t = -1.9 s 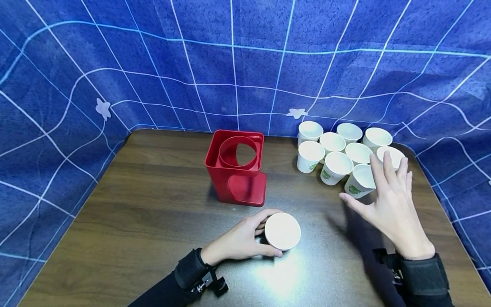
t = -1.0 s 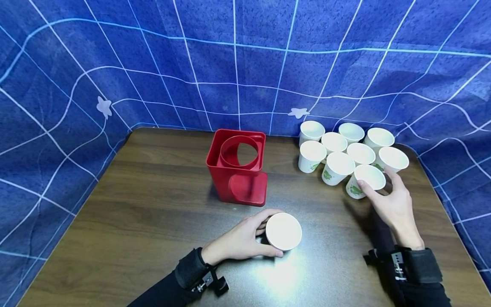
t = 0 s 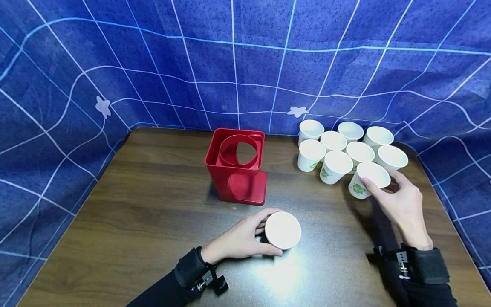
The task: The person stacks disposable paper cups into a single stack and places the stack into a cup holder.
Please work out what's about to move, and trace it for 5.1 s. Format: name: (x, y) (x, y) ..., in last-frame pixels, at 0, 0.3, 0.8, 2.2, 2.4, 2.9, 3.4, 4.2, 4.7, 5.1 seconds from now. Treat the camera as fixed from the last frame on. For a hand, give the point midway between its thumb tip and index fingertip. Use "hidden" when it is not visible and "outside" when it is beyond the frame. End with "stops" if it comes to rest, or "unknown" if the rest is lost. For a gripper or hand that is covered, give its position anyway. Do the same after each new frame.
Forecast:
white paper cup with green logo: (368, 180) (379, 177) (374, 176) (297, 221) (294, 223) (289, 224) (287, 225) (283, 228) stops
right hand: (368, 175) (378, 171) (376, 173) (300, 224) (294, 225) (289, 224) (285, 225) (278, 229) unknown

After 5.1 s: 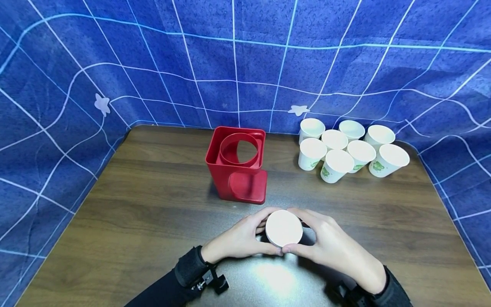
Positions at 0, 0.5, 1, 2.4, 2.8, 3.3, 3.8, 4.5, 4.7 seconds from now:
white paper cup with green logo: (389, 160) (389, 160) (389, 160) (389, 160) (386, 160) (388, 166) (395, 171) (360, 180) (339, 190)
right hand: (278, 231) (288, 227) (317, 200) (391, 150) (391, 152) (391, 159) (397, 165) (358, 179) (336, 189)

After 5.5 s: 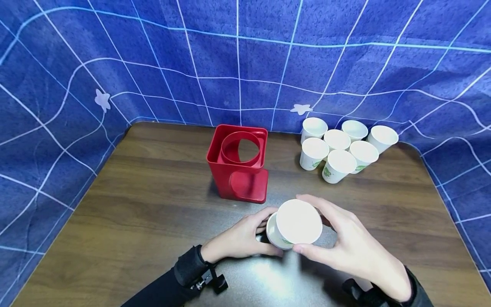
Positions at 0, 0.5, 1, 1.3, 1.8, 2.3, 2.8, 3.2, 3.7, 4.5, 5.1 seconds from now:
white paper cup with green logo: (296, 223) (291, 225) (288, 227) (287, 227) stops
right hand: (291, 224) (286, 223) (281, 226) (280, 227) (277, 229) (276, 231) (276, 231) (287, 222) (330, 180) (349, 160) (340, 164)

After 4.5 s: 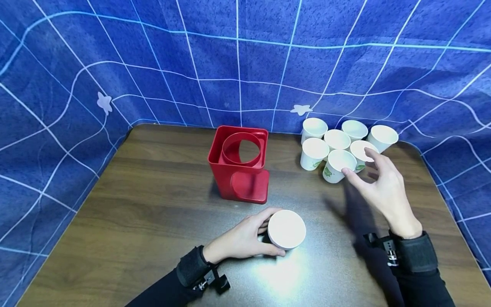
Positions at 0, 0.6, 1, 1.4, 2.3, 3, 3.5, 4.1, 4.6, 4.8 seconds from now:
white paper cup with green logo: (338, 166) (338, 166) (337, 167) (334, 169) (340, 168) (323, 188) (308, 208) (293, 222) (288, 225) (288, 226)
right hand: (349, 160) (340, 164) (337, 164) (333, 168) (339, 167) (321, 190) (307, 209) (290, 222) (284, 225) (283, 226)

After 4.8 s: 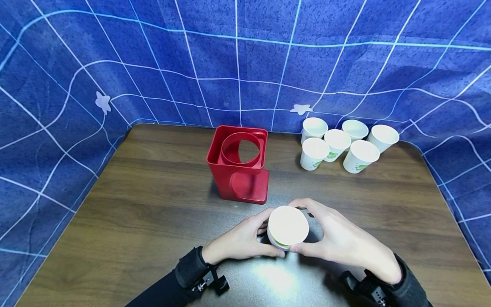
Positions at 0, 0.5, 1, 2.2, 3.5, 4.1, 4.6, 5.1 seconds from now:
right hand: (283, 227) (283, 229) (282, 231) (330, 187) (368, 151) (358, 157) (359, 158) (355, 155)

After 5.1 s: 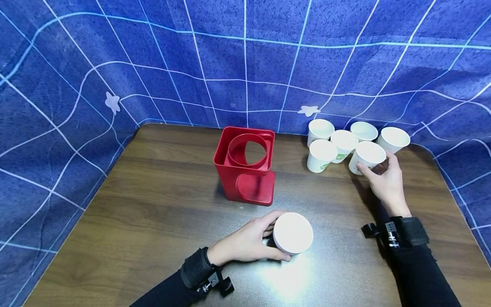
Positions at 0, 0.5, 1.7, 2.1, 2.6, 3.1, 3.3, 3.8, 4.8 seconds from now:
white paper cup with green logo: (367, 158) (383, 155) (344, 178) (329, 206) (313, 218) (307, 220) (306, 221) (301, 225) (298, 229)
right hand: (364, 157) (382, 154) (344, 181) (324, 203) (304, 216) (299, 217) (299, 219) (295, 221) (290, 228)

